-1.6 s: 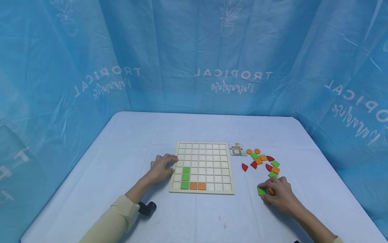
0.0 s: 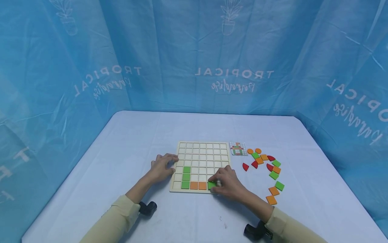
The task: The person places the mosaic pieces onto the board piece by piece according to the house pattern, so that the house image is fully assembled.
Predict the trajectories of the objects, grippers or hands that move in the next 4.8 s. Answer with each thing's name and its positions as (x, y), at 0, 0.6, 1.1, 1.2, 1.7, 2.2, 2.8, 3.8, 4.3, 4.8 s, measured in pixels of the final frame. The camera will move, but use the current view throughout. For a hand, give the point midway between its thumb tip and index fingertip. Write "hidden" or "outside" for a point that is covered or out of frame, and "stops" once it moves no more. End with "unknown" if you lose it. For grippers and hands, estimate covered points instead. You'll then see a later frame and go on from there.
green square tile: (279, 186) (279, 186) (279, 186) (279, 186) (280, 186) (280, 186) (280, 185) (245, 174) (218, 176) (211, 177)
right hand: (205, 185) (204, 185) (206, 184) (209, 183) (252, 180) (276, 185) (273, 185) (240, 174) (213, 176) (206, 176)

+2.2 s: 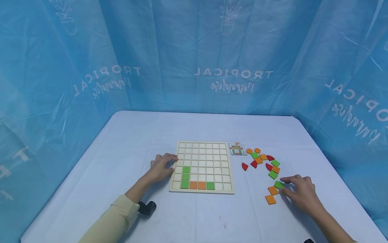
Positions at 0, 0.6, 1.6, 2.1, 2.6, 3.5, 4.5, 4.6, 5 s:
green square tile: (279, 185) (279, 184) (244, 173) (217, 176) (210, 177) stops
right hand: (275, 185) (272, 185) (239, 173) (212, 175) (205, 176) (205, 176) (257, 171) (262, 172) (269, 175)

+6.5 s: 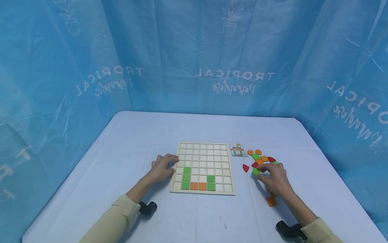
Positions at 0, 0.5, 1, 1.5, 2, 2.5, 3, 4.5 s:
green square tile: (256, 171) (224, 169) (211, 170) stops
right hand: (252, 171) (219, 169) (207, 169) (207, 170) (208, 169) (236, 173) (258, 191) (260, 197)

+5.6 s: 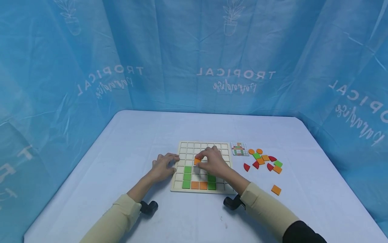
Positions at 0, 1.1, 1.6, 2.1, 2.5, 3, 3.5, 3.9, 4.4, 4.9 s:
orange square tile: (198, 161) (189, 162) stops
orange square tile: (276, 190) (276, 190) (276, 190) (276, 190) (276, 190) (276, 190) (277, 188) (277, 188) (264, 178) (224, 162)
right hand: (192, 161) (182, 161) (184, 159) (205, 158) (236, 166) (264, 180) (269, 187) (269, 188) (257, 178) (218, 162)

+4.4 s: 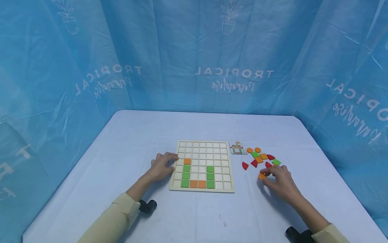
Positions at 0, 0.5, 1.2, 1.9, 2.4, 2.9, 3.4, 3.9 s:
orange square tile: (263, 176) (223, 161) (196, 160) stops
right hand: (256, 176) (217, 161) (190, 160) (189, 161) (191, 160) (226, 156) (266, 166) (274, 169)

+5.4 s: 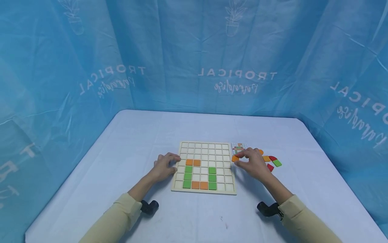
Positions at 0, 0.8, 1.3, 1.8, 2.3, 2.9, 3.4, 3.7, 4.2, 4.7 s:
orange square tile: (235, 159) (205, 161) stops
right hand: (230, 159) (201, 161) (200, 162) (200, 162) (216, 157) (255, 155) (258, 157) (261, 158) stops

